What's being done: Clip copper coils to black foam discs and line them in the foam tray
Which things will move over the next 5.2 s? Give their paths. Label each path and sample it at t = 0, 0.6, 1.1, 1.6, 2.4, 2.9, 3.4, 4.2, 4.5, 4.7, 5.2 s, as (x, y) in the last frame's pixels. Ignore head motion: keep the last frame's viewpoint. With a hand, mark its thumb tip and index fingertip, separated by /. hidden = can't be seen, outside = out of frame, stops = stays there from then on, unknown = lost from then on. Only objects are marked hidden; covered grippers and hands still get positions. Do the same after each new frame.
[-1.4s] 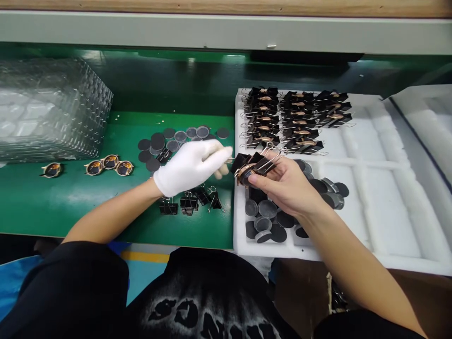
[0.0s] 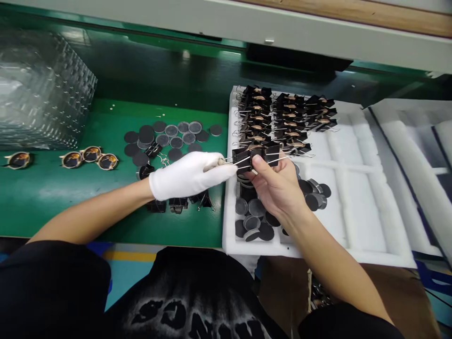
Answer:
copper ring with black discs and clip: (257, 158) (247, 170) (253, 166) (363, 123) (326, 130) stops
black binder clip: (242, 160) (232, 167) (236, 166) (346, 121) (315, 131) stops
copper ring case: (107, 162) (107, 162) (107, 162) (107, 162) (107, 162) (101, 163) (111, 166) (215, 162) (244, 169) (246, 161) (251, 168)
black foam disc: hidden hidden hidden hidden hidden hidden (284, 180) (249, 177) (249, 169) (246, 162) (253, 169)
left hand: (239, 170)/(220, 182) (225, 157)/(232, 155) (227, 162)/(231, 147) (221, 179)/(229, 168) (174, 152)/(193, 128) (102, 167)/(104, 149) (122, 172)/(111, 159) (212, 163)/(203, 149) (242, 170)/(259, 140) (240, 178)/(255, 138) (168, 129)/(140, 137)
right hand: (250, 156)/(260, 148) (278, 145)/(263, 139) (251, 172)/(250, 164) (343, 126)/(346, 123) (340, 147)/(342, 141) unknown

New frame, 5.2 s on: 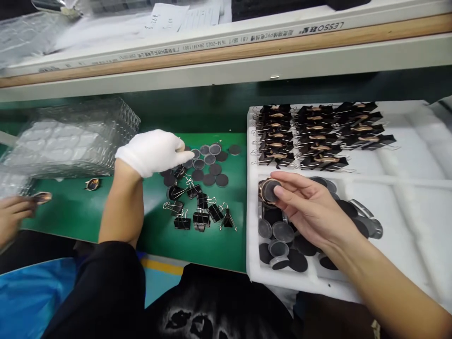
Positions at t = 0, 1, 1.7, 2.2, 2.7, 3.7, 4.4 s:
copper ring case: (269, 191) (266, 203) (263, 207) (306, 190) (297, 191) (281, 222) (277, 233)
black foam disc: (272, 191) (270, 204) (265, 206) (303, 188) (295, 190) (274, 216) (277, 230)
black binder clip: (185, 160) (260, 182) (261, 184) (280, 197) (277, 193) (289, 214) (294, 225)
black binder clip: hidden hidden hidden hidden hidden (240, 173) (265, 208)
left hand: (192, 155)/(170, 163) (252, 170)/(232, 180) (254, 194)/(224, 193) (265, 204)/(238, 205) (267, 202)/(238, 204) (231, 171)/(217, 176) (259, 231)/(221, 210)
right hand: (273, 185)/(273, 175) (268, 201)/(267, 190) (264, 203)/(263, 194) (293, 189)/(298, 174) (290, 192)/(296, 174) (265, 217)/(260, 210) (269, 232)/(262, 229)

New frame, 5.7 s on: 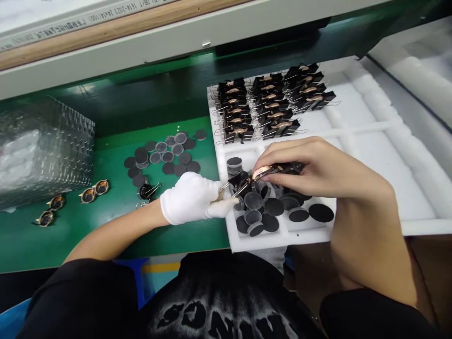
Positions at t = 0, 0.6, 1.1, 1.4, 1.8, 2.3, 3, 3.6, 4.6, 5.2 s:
copper ring case: (262, 172) (253, 182) (247, 168) (236, 166) (239, 181) (348, 96) (319, 110) stops
black foam disc: (264, 176) (254, 186) (248, 171) (237, 170) (240, 185) (346, 101) (318, 113) hidden hidden hidden
black binder clip: (288, 169) (276, 179) (267, 165) (250, 160) (258, 180) (366, 92) (333, 105) (332, 109) stops
black binder clip: (241, 184) (239, 191) (233, 172) (222, 168) (225, 182) (329, 103) (306, 115) stops
copper ring case: (101, 187) (101, 187) (101, 187) (101, 187) (101, 187) (101, 187) (101, 187) (101, 187) (118, 176) (193, 185)
left hand: (235, 202)/(205, 201) (238, 209)/(204, 200) (232, 161)/(223, 200) (223, 173)/(201, 184) (226, 191)/(205, 197) (211, 175)/(220, 151) (211, 176)/(220, 159) (109, 181)/(115, 162) (126, 182)/(118, 165) (190, 183)/(178, 176)
right hand: (265, 177)/(254, 181) (257, 181)/(246, 188) (252, 172)/(242, 167) (245, 171)/(242, 125) (239, 190)/(235, 188) (341, 103)/(342, 97) (316, 113)/(315, 110) unknown

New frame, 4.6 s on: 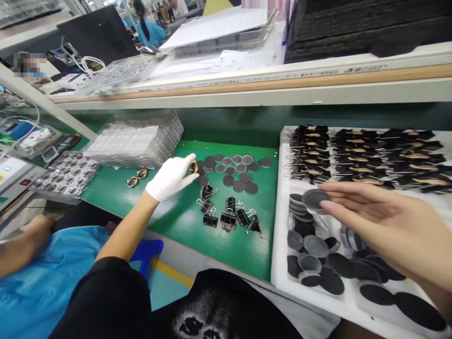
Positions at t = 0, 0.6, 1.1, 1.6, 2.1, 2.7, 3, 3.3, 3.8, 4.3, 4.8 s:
copper ring case: (193, 169) (249, 199) (256, 199) (260, 196) (265, 201) (281, 191) (290, 194) (297, 187) (304, 192) (301, 193) (298, 205)
black foam disc: hidden (296, 191) (297, 189) (298, 190) (289, 195) (299, 195) (299, 196) (302, 189) (308, 192) (305, 194) (300, 209)
black binder clip: hidden hidden hidden hidden hidden hidden hidden hidden hidden (264, 180) (289, 192)
left hand: (198, 175)/(196, 161) (249, 197)/(237, 187) (252, 201)/(251, 193) (256, 201)/(254, 197) (266, 201)/(256, 197) (273, 197)/(266, 201) (278, 205)/(268, 201) (297, 194)/(290, 183) (260, 191)/(241, 189) (264, 176)/(254, 180) (279, 202)/(251, 188)

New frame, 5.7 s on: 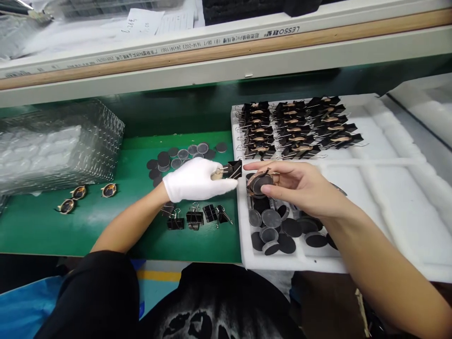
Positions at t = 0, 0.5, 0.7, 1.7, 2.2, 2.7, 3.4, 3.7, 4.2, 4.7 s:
copper ring case: (261, 183) (255, 189) (257, 188) (266, 176) (290, 157) (253, 188) (255, 196) (270, 171) (270, 175) (270, 184)
black foam disc: (263, 185) (256, 191) (258, 190) (268, 175) (296, 157) (253, 190) (256, 197) (271, 171) (271, 175) (270, 185)
black binder clip: (234, 169) (245, 179) (247, 179) (251, 178) (286, 173) (244, 201) (249, 209) (271, 185) (289, 174) (288, 183)
black binder clip: hidden hidden hidden hidden (218, 210) (240, 178) (240, 187) (237, 175) (246, 174) (254, 186)
left hand: (234, 182)/(208, 180) (241, 199)/(212, 191) (242, 194)/(214, 190) (242, 184)/(219, 194) (216, 216)/(208, 211) (233, 165)/(221, 181) (237, 198)/(208, 194) (230, 176)/(202, 181) (240, 177)/(217, 192) (246, 191)/(222, 203)
right hand: (259, 186)/(257, 181) (251, 197)/(247, 190) (253, 195)/(249, 190) (260, 181)/(258, 174) (291, 149)/(288, 155) (246, 191)/(239, 189) (246, 202)/(241, 200) (261, 170)/(258, 178) (261, 181)/(263, 179) (264, 195)/(262, 190)

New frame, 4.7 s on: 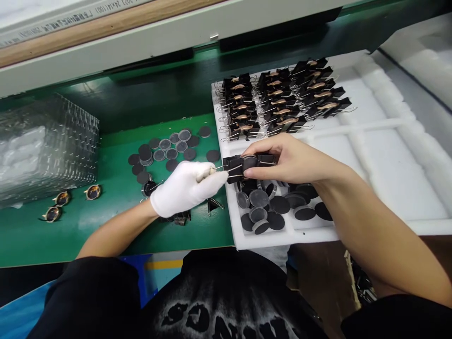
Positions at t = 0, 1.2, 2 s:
copper ring case: (249, 164) (238, 162) (360, 101)
black foam disc: (250, 165) (240, 166) (359, 105)
black binder clip: (267, 160) (255, 162) (382, 96)
black binder clip: (234, 169) (223, 168) (337, 108)
left hand: (225, 175)/(203, 191) (225, 174)/(218, 184) (213, 185)/(225, 169)
right hand: (244, 176)/(243, 172) (231, 176)/(231, 169) (351, 111)/(351, 105)

